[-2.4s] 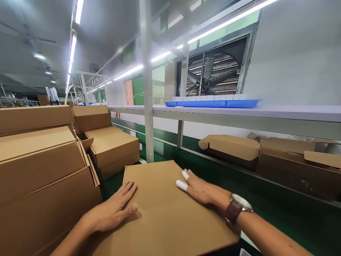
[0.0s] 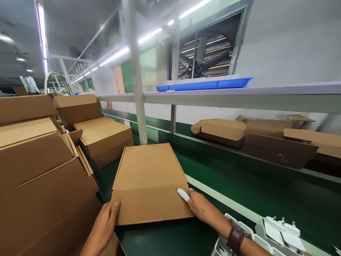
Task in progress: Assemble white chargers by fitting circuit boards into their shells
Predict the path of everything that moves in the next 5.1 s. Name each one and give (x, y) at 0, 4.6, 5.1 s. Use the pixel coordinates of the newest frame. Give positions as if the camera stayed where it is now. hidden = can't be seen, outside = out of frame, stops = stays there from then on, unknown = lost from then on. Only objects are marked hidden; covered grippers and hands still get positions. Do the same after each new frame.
cardboard box of white chargers: (149, 185) hidden outside

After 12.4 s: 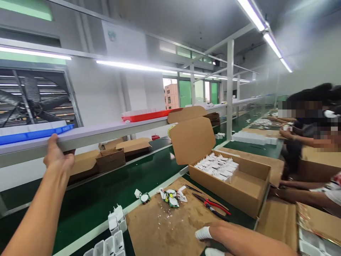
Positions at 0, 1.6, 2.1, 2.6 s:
empty cardboard box with hinged lid: (134, 149) hidden (150, 154) (150, 154)

